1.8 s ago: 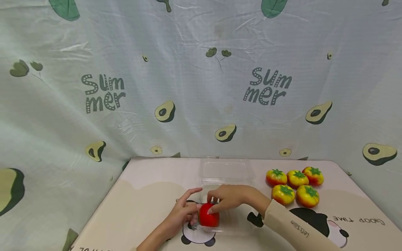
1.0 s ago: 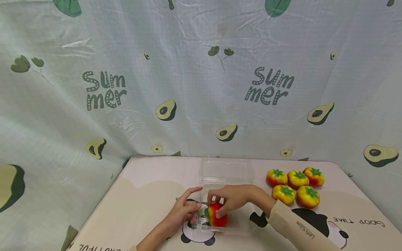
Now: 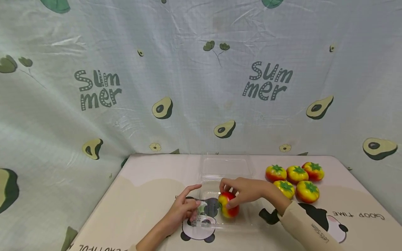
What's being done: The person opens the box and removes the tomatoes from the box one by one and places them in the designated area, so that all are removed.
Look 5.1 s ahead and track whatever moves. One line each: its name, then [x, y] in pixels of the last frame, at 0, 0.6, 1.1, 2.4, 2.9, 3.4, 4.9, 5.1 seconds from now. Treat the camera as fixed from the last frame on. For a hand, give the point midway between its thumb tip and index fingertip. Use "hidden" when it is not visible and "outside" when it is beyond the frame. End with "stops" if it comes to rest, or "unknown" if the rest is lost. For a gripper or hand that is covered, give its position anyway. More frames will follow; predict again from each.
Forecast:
red and yellow tomato: [229, 205] [242, 197] [258, 194] [303, 181] [317, 181] [327, 182] [326, 191] [326, 190]
right hand: [222, 201] [237, 192] [254, 188] [301, 173] [316, 173] [323, 175] [326, 182] [325, 182]

